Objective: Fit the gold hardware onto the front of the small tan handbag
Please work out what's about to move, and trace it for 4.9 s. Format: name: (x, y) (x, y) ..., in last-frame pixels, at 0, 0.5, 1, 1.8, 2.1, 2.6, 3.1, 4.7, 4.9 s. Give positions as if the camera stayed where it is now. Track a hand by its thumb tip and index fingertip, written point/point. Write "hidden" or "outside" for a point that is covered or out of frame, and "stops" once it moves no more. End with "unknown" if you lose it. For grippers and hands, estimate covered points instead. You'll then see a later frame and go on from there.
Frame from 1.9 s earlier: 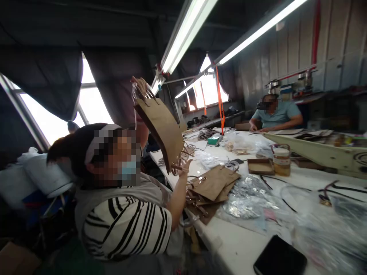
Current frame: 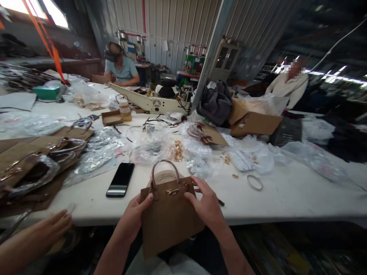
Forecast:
small tan handbag panel with handle: (171, 215) (174, 203) (203, 194) (208, 225) (202, 229) (195, 229) (188, 231) (178, 217) (166, 211)
left hand: (155, 195)/(159, 190) (154, 194)/(160, 189) (167, 182)/(192, 190) (177, 191)/(182, 185) (172, 197)/(175, 203) (168, 196)/(173, 197) (163, 194)/(168, 190) unknown
right hand: (189, 191)/(190, 176) (154, 222)/(170, 187) (210, 204)/(205, 189) (239, 194)/(229, 178) (224, 191)/(217, 176) (218, 190)/(210, 182) (220, 200)/(210, 200) (195, 190)/(185, 186) (202, 193)/(193, 191)

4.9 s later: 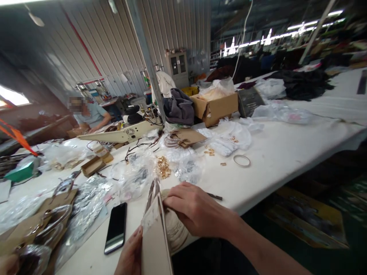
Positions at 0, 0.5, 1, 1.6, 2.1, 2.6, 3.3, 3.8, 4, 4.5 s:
small tan handbag panel with handle: (155, 241) (168, 261) (166, 258) (168, 266) (168, 228) (171, 230) (172, 230) (177, 226) stops
left hand: (149, 227)/(150, 222) (137, 229)/(141, 221) (136, 242)/(142, 241) (134, 247)/(138, 248) (143, 216)/(146, 216) (145, 218)/(146, 214) (145, 221)/(148, 214) (151, 217)/(152, 210) stops
right hand: (175, 207)/(166, 209) (180, 223)/(179, 226) (185, 229)/(182, 219) (180, 219)/(181, 215) (173, 198)/(175, 196) (177, 198)/(178, 195) (175, 197)/(174, 186) (180, 194)/(179, 186) (181, 192)/(180, 185) (182, 190)/(179, 184)

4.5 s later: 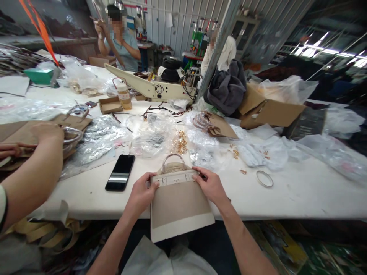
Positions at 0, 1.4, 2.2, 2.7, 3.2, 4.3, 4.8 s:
left hand: (158, 181)/(159, 176) (159, 181)/(159, 177) (159, 181)/(159, 176) (160, 179)/(158, 169) (171, 184)/(177, 174) (171, 181)/(178, 175) (171, 180)/(179, 174)
right hand: (195, 174)/(193, 167) (208, 157)/(207, 160) (185, 188)/(183, 192) (187, 185)/(184, 186) (189, 184)/(186, 184) (183, 179)/(178, 182) (182, 179)/(177, 182)

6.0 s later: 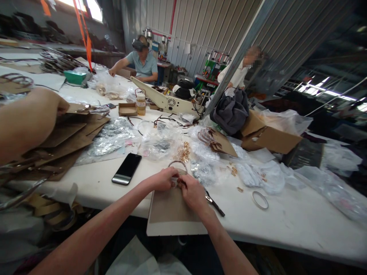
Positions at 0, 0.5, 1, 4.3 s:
small tan handbag panel with handle: (173, 208) (172, 207) (172, 207) (177, 195)
left hand: (171, 184)/(178, 180) (171, 185)/(180, 178) (172, 184)/(180, 180) (177, 193)/(175, 186)
right hand: (182, 184)/(178, 183) (184, 187)/(176, 187) (183, 192)/(175, 189) (186, 197)/(178, 188)

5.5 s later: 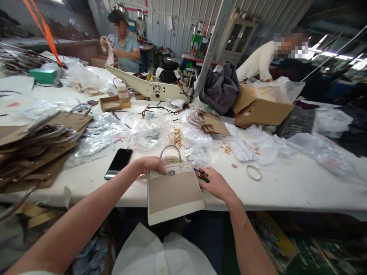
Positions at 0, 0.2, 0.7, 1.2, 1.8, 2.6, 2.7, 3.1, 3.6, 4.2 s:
dark metal pliers: (202, 176) (204, 174) (214, 177) (201, 173) (186, 168) (185, 168) (185, 168) (186, 167) (184, 167) (189, 166)
right hand: (201, 178)/(198, 168) (207, 178)/(203, 168) (211, 178)/(212, 175) (213, 152)/(211, 165) (189, 153)/(189, 170) (189, 153)/(190, 170) (190, 153)/(191, 171) (191, 151)/(192, 168) (184, 154)/(188, 169) (192, 148)/(194, 165)

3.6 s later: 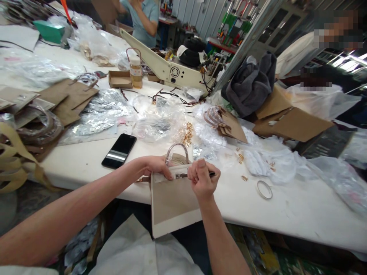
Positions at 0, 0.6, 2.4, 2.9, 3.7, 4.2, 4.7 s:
dark metal pliers: (195, 175) (202, 176) (188, 165) (190, 180) (179, 164) (190, 180) (189, 174)
right hand: (200, 160)/(199, 179) (212, 156)/(208, 176) (195, 133)/(199, 153) (207, 163)/(203, 181) (171, 132)/(180, 148) (201, 162)/(197, 182) (197, 145)/(197, 166)

